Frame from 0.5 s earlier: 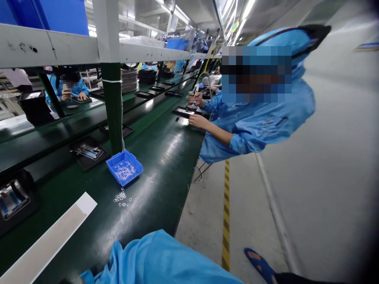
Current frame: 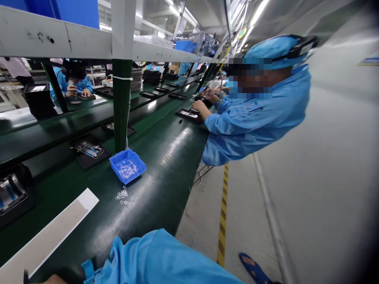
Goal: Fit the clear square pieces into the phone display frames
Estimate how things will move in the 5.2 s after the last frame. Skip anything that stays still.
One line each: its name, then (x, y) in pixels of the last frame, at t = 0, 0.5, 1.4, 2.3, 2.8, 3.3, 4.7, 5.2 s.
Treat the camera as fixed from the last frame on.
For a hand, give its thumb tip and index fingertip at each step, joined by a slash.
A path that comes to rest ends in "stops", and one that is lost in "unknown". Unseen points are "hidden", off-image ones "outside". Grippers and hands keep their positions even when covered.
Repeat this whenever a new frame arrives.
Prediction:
black tweezers with white wrap: hidden (60, 265) (82, 266) (90, 269) (89, 271) (89, 273) (82, 266) (82, 265)

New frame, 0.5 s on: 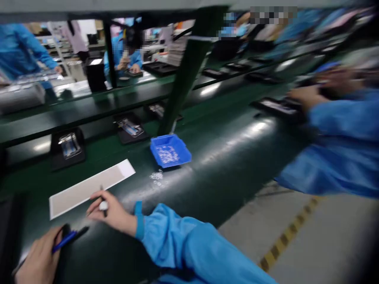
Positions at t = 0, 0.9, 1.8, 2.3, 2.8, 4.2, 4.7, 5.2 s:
blue pen-shaped tool with cream tip: hidden (101, 248) (114, 256) (118, 256) (118, 269) (92, 267) (84, 233) (83, 232)
black tweezers with white wrap: (104, 204) (117, 212) (121, 217) (121, 218) (121, 219) (119, 212) (119, 211) (120, 216)
right hand: (83, 226)/(89, 202) (104, 224)/(104, 208) (109, 227)/(108, 211) unknown

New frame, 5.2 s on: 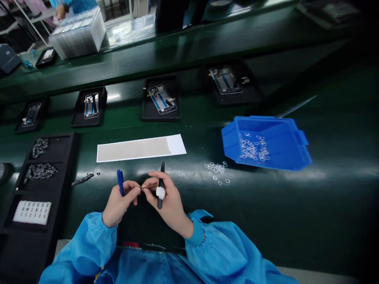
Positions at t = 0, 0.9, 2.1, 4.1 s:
blue pen-shaped tool with cream tip: (121, 183) (131, 187) (118, 176) (108, 192)
black tweezers with white wrap: (161, 188) (164, 182) (176, 175) (179, 176)
small black component: (141, 189) (144, 185) (154, 178) (159, 180)
left hand: (142, 186)/(139, 191) (140, 183)/(141, 187) (125, 172)/(125, 173) (128, 177)/(130, 185)
right hand: (145, 189)/(149, 176) (146, 187)/(153, 173) (158, 177)/(162, 163) (161, 183)/(164, 161)

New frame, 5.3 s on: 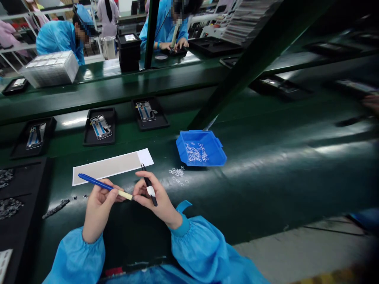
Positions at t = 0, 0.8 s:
right hand: (133, 198)/(136, 175) (138, 193)/(144, 169)

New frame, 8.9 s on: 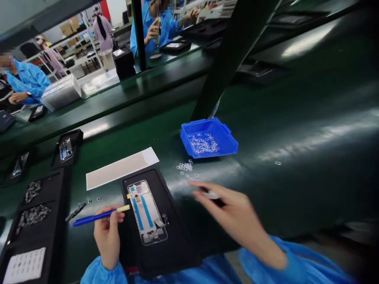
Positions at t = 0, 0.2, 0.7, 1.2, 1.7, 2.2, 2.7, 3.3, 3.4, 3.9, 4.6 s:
blue pen-shaped tool with cream tip: (102, 215) (106, 200) (112, 200) (109, 198) (110, 197) (122, 199) (129, 197) (138, 197) (138, 196) (138, 202) (153, 211)
black tweezers with white wrap: (211, 195) (155, 183) (148, 193) (149, 191) (150, 189) (164, 190) stops
black tray with phone display frame: (151, 217) (149, 213) (153, 224) (147, 219) (154, 218) (157, 211) (158, 209) (158, 206) (158, 207) (157, 208) (155, 215)
left hand: (115, 208)/(110, 209) (114, 197)/(111, 198) (117, 196)/(115, 198) (114, 197)/(115, 195) (115, 194)/(114, 194) (136, 199)/(133, 194) (142, 197)/(141, 191) (148, 194)/(150, 190) (148, 194)/(150, 189) (148, 197)/(150, 191) (140, 204)/(147, 195)
right hand: (188, 185)/(179, 183) (155, 182)/(147, 180) (146, 190)/(140, 188) unknown

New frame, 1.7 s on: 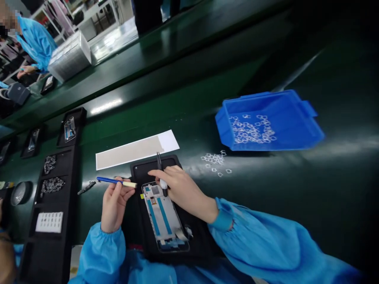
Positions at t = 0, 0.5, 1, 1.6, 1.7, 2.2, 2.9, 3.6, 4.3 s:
blue pen-shaped tool with cream tip: (117, 182) (130, 187) (137, 186) (148, 188) (148, 187) (147, 193) (163, 201) (154, 209) (159, 212)
black tweezers with white wrap: (162, 178) (180, 182) (178, 184) (178, 184) (179, 184) (178, 185) (178, 184) (196, 180) (186, 183)
black tray with phone display frame: (165, 211) (169, 205) (169, 202) (170, 200) (170, 200) (169, 200) (166, 207) (166, 210) (166, 210)
left hand: (122, 181)/(121, 179) (145, 188)/(143, 183) (152, 187)/(151, 181) (159, 185)/(162, 181) (160, 185)/(162, 180) (159, 187)/(162, 182) (149, 192)/(158, 184) (144, 193)/(153, 186) (147, 194)/(153, 190)
right hand: (169, 180)/(148, 173) (177, 181)/(164, 172) (177, 181)/(163, 173) (176, 180)/(164, 173) (176, 180)/(164, 172) (177, 180)/(164, 173) (177, 183)/(163, 174) (182, 177)/(171, 171) (170, 182)/(173, 185)

